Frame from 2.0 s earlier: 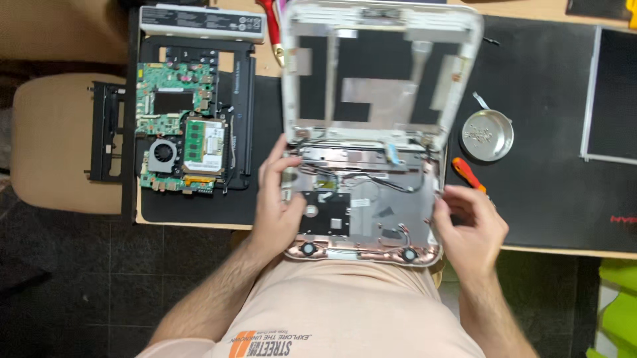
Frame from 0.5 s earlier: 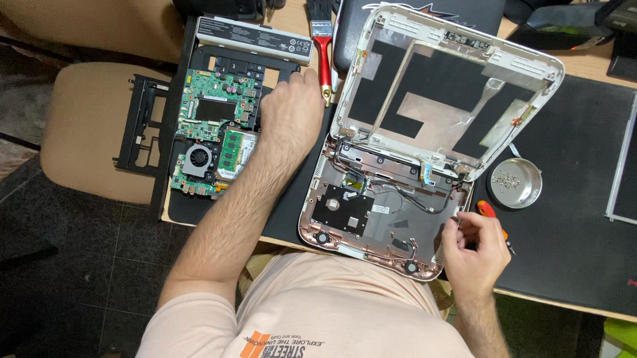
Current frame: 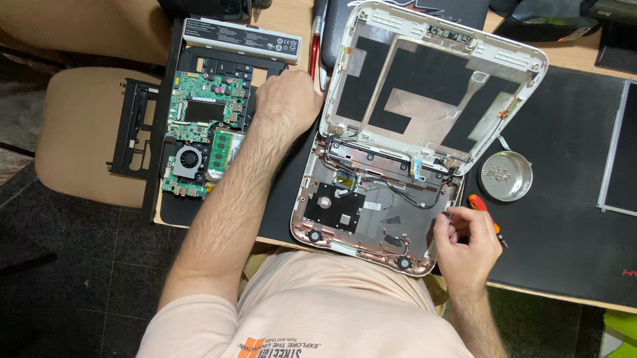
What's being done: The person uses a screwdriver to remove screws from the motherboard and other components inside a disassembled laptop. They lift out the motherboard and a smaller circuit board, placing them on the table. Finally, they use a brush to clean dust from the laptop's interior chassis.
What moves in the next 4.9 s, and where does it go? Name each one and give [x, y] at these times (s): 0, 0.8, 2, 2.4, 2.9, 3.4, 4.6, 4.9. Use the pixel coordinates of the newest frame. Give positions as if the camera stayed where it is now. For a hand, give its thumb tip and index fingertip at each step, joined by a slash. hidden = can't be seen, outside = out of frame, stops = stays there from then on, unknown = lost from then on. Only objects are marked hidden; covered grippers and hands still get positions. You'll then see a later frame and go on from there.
red-handled paintbrush: [317, 45] [370, 202] [336, 178] [336, 165] [336, 186] [338, 163] [419, 208] [402, 203]
white laptop chassis with hinged lid: [395, 151] [395, 151] [393, 149] [391, 145] [387, 145] [385, 144] [390, 154] [389, 154]
left hand: [315, 94]/[305, 96] [348, 255]/[330, 257] [292, 214]/[299, 189] [292, 215]/[299, 189] [292, 215]/[298, 189] [293, 217]/[301, 187] [327, 156]/[334, 161] [333, 158]/[332, 155]
right hand: [447, 214]/[450, 209] [361, 220]/[345, 215] [341, 177]/[358, 163] [345, 165]/[362, 161] [344, 181]/[352, 168] [344, 161]/[358, 155] [435, 206]/[434, 182] [410, 199]/[400, 175]

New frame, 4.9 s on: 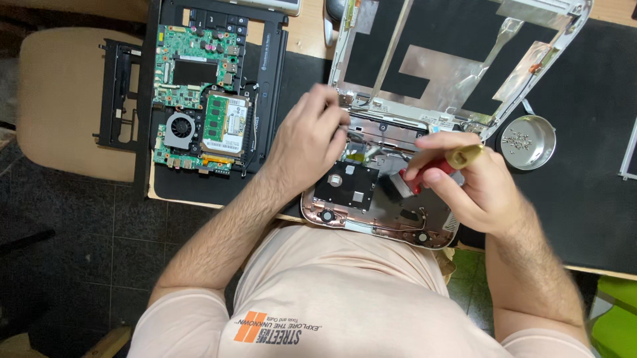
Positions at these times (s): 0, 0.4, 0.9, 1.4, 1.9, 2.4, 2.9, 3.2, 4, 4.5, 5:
red-handled paintbrush: [426, 175] [368, 147] [347, 151] [352, 148] [364, 151] [457, 192] [443, 215] [443, 210] [442, 180] [483, 206] [493, 190]
left hand: [341, 126]/[341, 122] [339, 110]/[336, 114] [338, 108]/[334, 114] [336, 110]/[337, 113] [335, 109]/[335, 113] [344, 138]/[345, 111] [377, 164]/[376, 145] [381, 146]/[377, 148] [382, 133]/[379, 127] [382, 131]/[379, 126] [381, 124]/[378, 121]
right hand: [431, 170]/[421, 143] [366, 161]/[365, 151] [355, 165]/[351, 160] [349, 156]/[343, 149] [355, 161]/[352, 152] [460, 194]/[491, 193] [441, 220]/[468, 218] [448, 215]/[465, 210] [431, 181]/[448, 185] [480, 196]/[483, 216] [500, 181]/[518, 198]

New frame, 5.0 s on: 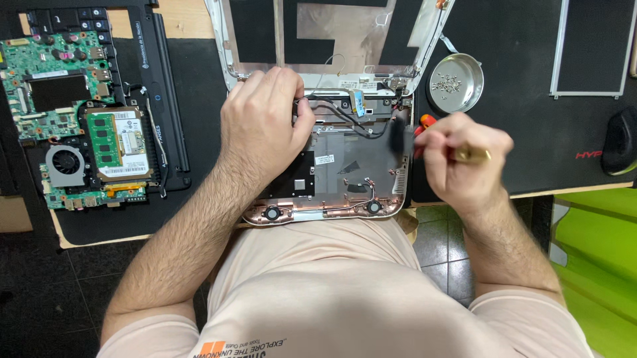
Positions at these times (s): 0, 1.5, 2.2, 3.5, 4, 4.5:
red-handled paintbrush: [428, 145] [419, 181] [441, 175] [408, 180] [429, 183] [432, 159]
left hand: [299, 100]/[294, 98] [302, 101]/[297, 100] [298, 105]/[294, 104] [370, 203]/[359, 202] [365, 193]/[355, 204] [364, 191]/[353, 202]
right hand: [433, 135]/[453, 148] [405, 184]/[425, 190] [454, 189]/[453, 168] [417, 179]/[406, 170] [430, 199]/[436, 183] [422, 179]/[443, 167]

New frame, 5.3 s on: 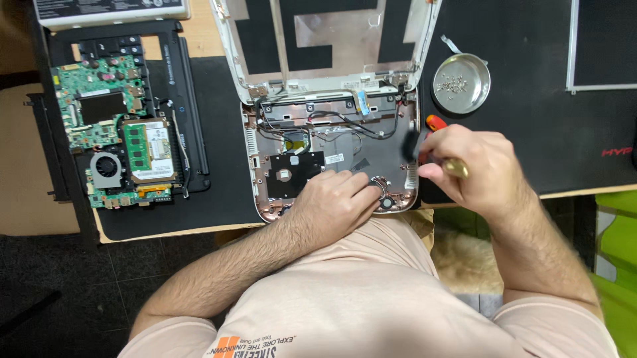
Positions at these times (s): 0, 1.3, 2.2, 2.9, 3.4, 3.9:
red-handled paintbrush: [430, 156] [366, 194] [153, 114] [163, 66] stops
white laptop chassis with hinged lid: [330, 99] [330, 97] [330, 97] [330, 97] [335, 87] [333, 90]
left hand: [380, 200]/[372, 196] [324, 189]/[317, 175] [187, 144]/[177, 131] [221, 73]/[218, 96] [234, 69]/[217, 31] [226, 69]/[226, 34]
right hand: [421, 172]/[434, 154] [415, 189]/[427, 179] [449, 134]/[483, 112] [441, 140]/[485, 101] [444, 66]/[451, 26] [435, 65]/[451, 2]

